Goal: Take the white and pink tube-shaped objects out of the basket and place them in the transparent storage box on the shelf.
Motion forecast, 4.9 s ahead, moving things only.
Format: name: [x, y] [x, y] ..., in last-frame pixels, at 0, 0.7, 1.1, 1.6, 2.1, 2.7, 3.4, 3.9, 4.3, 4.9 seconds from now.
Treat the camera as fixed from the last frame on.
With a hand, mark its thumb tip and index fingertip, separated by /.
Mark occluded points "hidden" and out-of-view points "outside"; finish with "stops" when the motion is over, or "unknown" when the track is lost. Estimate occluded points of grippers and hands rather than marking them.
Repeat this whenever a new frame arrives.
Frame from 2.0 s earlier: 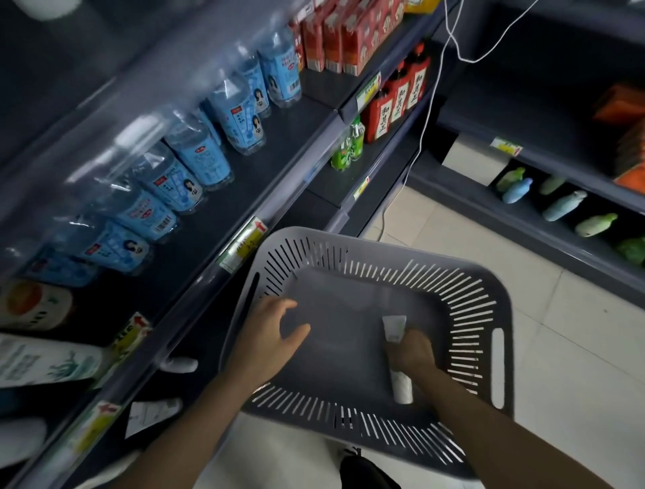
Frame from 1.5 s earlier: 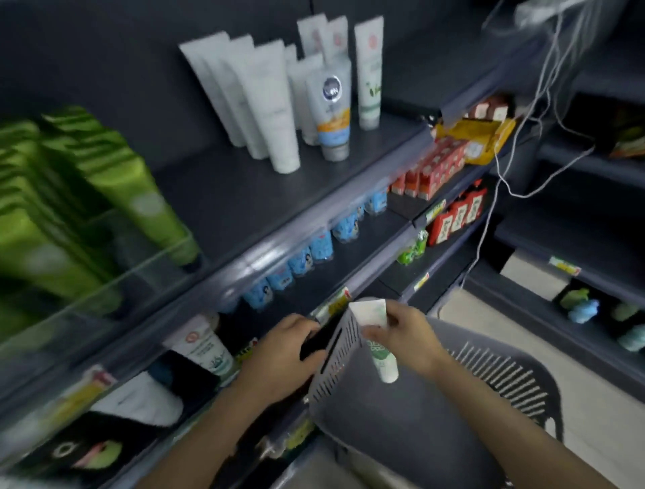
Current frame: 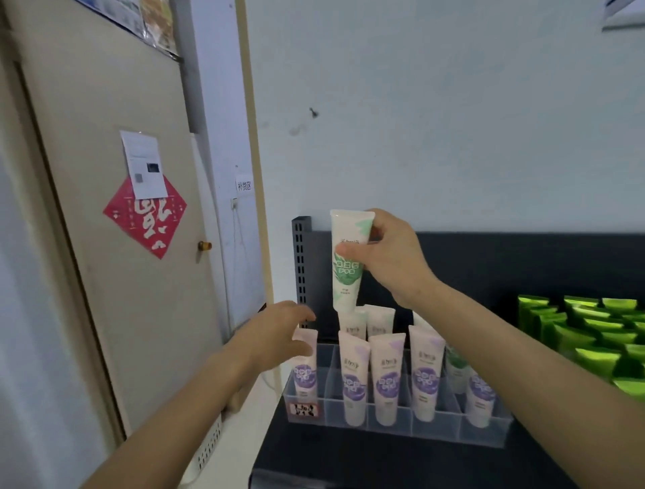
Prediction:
white tube with green label: [349, 259] [312, 328] [305, 321] [306, 322] [313, 321] stops
white tube with green label: [353, 323] [353, 323] [353, 323] [340, 331] [341, 325] stops
pink tube with purple label: [481, 395] [481, 395] [481, 395] [481, 395] [481, 395] [481, 395] [481, 395] [481, 395] [472, 377] [472, 364]
left hand: [317, 343]/[320, 311] [302, 308]/[298, 296] [306, 317]/[305, 295] [304, 315]/[307, 307] [337, 297]/[336, 282] [379, 314]/[377, 309] [389, 308]/[390, 299] [439, 340]/[433, 327] [432, 343]/[426, 333] [361, 362]/[358, 344]
right hand: [339, 250]/[347, 232] [306, 321]/[310, 309] [317, 312]/[317, 299] [335, 320]/[346, 317] [376, 311]/[375, 297] [419, 323]/[420, 319] [458, 318]/[455, 315] [462, 333]/[467, 320] [475, 353]/[466, 345] [386, 345]/[382, 335]

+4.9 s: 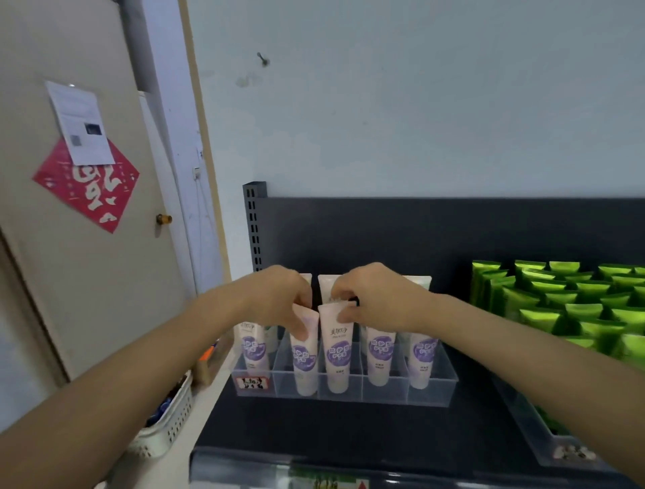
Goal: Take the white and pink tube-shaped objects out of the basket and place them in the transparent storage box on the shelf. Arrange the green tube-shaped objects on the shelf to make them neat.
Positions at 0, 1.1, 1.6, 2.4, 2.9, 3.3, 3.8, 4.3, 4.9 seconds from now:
pink tube with purple label: [304, 352] [294, 339] stops
pink tube with purple label: [338, 348] [342, 330] stops
shiny green tube: hidden hidden hidden outside outside outside [614, 380] [603, 385] [603, 385]
left hand: [309, 333]/[309, 314] [250, 314]/[249, 306] [263, 310]/[268, 277] [592, 350]/[567, 311] [570, 343]/[561, 324] outside/[638, 314] [629, 353]/[621, 341] [631, 316]/[613, 316] [574, 305]/[573, 298]
right hand: [335, 314]/[332, 304] [289, 308]/[293, 297] [288, 299]/[291, 281] [595, 307]/[583, 297] outside outside outside outside [626, 313]/[616, 305]

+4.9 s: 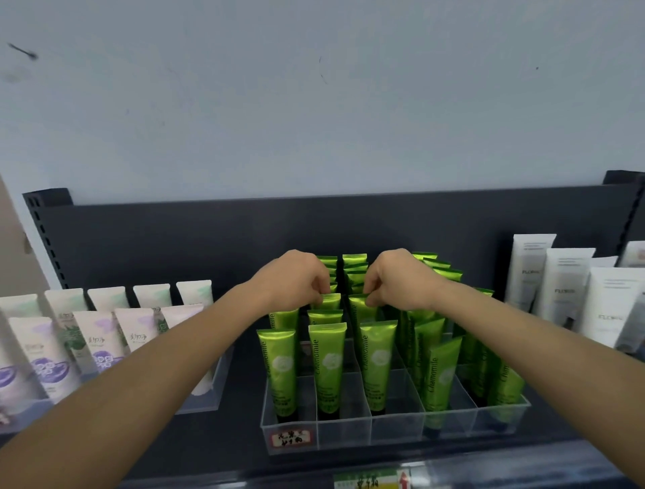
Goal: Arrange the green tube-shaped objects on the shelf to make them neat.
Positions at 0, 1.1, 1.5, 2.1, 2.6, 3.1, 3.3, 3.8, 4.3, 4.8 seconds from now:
left hand: [323, 297]/[328, 290] [327, 261]/[322, 262] [318, 274]/[319, 275] [319, 265]/[318, 263] [321, 265]/[311, 266] [321, 256]/[324, 256] [319, 257]/[321, 256] [321, 246]/[314, 253] [274, 256]/[273, 257] [266, 272]/[267, 269]
right hand: [363, 300]/[361, 293] [363, 259]/[367, 261] [362, 275]/[361, 274] [362, 267]/[361, 265] [358, 264]/[360, 263] [353, 262]/[354, 259] [354, 262]/[354, 257] [349, 255]/[347, 245] [289, 267]/[286, 264] [281, 267]/[284, 266]

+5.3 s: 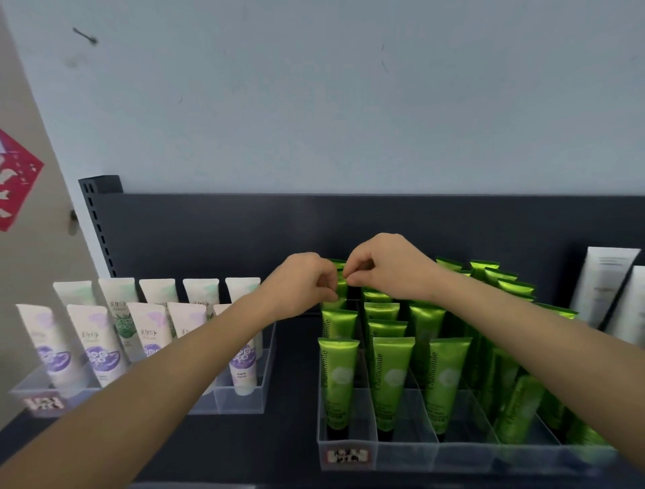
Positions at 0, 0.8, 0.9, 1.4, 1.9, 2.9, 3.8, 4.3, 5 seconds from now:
left hand: [337, 296]/[333, 291] [314, 262]/[317, 262] [321, 258]/[324, 259] [328, 269]/[333, 265] [396, 259]/[397, 259] [582, 384]/[554, 370] [502, 298]/[499, 300] [482, 295]/[478, 296] [467, 293]/[466, 287]
right hand: [344, 277]/[341, 279] [382, 287]/[375, 288] [378, 287]/[370, 288] [380, 281]/[370, 282] [469, 274]/[460, 272] [590, 319]/[580, 312] [573, 316]/[557, 309] [555, 310]/[541, 302] [533, 288]/[518, 285]

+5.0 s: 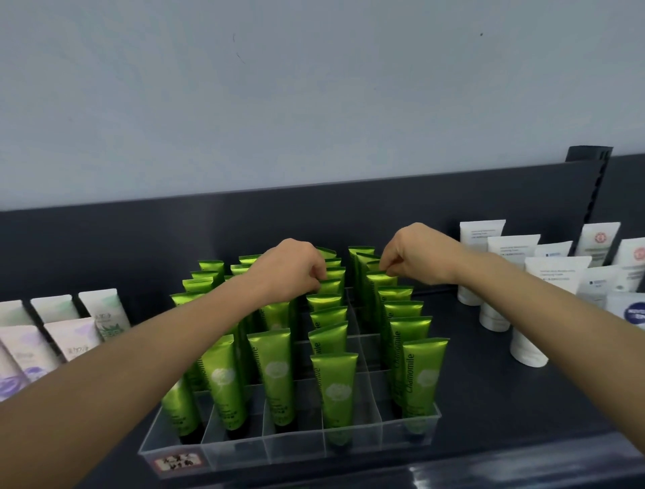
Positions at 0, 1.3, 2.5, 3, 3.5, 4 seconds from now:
left hand: [323, 282]/[326, 275] [331, 252]/[319, 257] [317, 254]/[322, 252] [316, 255]/[317, 250] [315, 246]/[317, 245] [320, 256]/[324, 252]
right hand: [385, 270]/[375, 268] [379, 255]/[377, 253] [372, 244]/[362, 246] [375, 245]/[364, 244] [377, 244]/[367, 245] [348, 252]/[339, 238]

